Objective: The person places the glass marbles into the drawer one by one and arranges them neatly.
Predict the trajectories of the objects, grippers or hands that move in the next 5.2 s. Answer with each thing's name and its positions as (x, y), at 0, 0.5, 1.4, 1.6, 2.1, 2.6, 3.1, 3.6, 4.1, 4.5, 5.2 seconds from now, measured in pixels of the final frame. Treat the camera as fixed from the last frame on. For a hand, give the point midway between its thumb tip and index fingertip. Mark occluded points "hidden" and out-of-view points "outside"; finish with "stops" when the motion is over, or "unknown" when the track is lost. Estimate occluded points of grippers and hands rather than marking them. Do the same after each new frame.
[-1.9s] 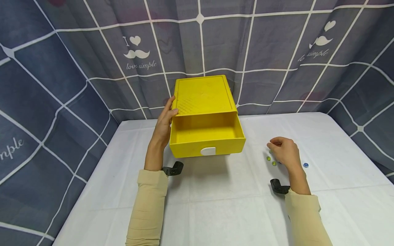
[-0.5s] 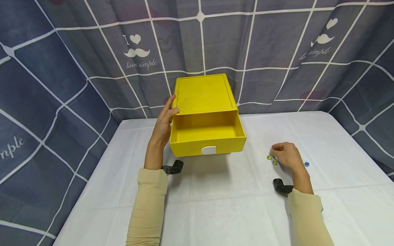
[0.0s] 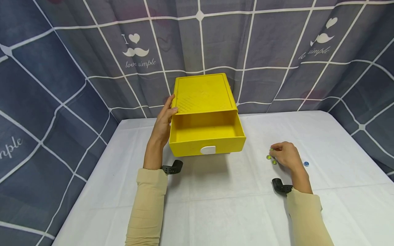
yellow-green glass marble: hidden hidden (270, 151) (269, 151) (269, 150) (269, 142) (268, 140) (268, 137) (268, 136) (267, 135) (268, 133)
right hand: (272, 151) (272, 151) (271, 149) (271, 148) (271, 147) (269, 142) (268, 140) (267, 137) (267, 136) stops

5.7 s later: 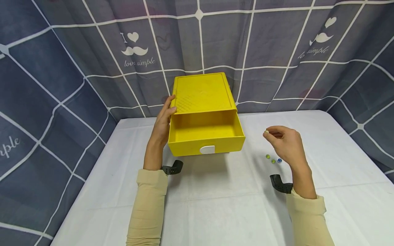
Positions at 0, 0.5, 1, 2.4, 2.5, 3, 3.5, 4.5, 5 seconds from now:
yellow-green glass marble: (267, 132) (263, 131) (255, 129) (248, 128) (248, 128) (236, 132) (234, 132) hidden hidden
right hand: (266, 131) (263, 130) (254, 129) (247, 129) (247, 129) (233, 133) stops

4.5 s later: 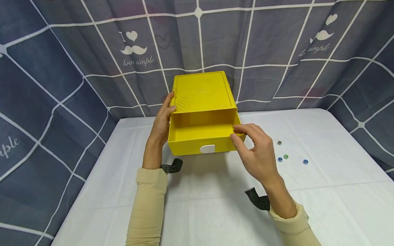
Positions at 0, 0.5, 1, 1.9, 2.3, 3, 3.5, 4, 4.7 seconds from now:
right hand: (232, 132) (233, 131) (233, 131) (245, 124) (249, 124) (260, 136) (274, 140) (287, 143) (301, 152)

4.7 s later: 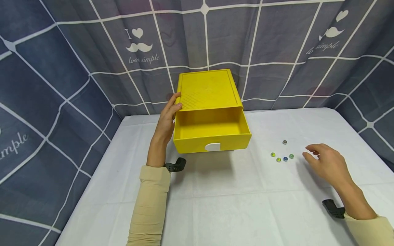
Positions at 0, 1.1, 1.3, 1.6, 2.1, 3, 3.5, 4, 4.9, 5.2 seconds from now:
blue glass marble: hidden (312, 161) (311, 161) (311, 161) (310, 161) (311, 159) (311, 159) (312, 157) (307, 152) (302, 151)
right hand: (307, 152) (314, 164) (315, 164) (315, 165) (315, 165) (313, 162) (312, 160) (313, 159) (309, 155) (302, 154)

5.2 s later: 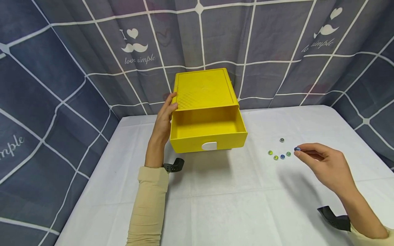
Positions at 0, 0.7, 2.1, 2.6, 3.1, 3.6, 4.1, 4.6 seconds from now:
blue glass marble: (297, 149) (286, 149) (248, 129) (242, 129) (238, 126) hidden hidden hidden
right hand: (298, 152) (286, 152) (247, 133) (241, 131) (238, 129) (239, 129) stops

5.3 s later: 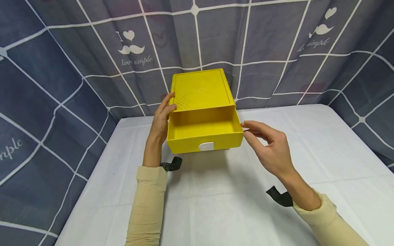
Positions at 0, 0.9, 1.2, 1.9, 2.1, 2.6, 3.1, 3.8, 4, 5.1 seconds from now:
right hand: (244, 130) (259, 137) (263, 138) (275, 140) (278, 141) (284, 143) (288, 147) (288, 150) (288, 150) (288, 155)

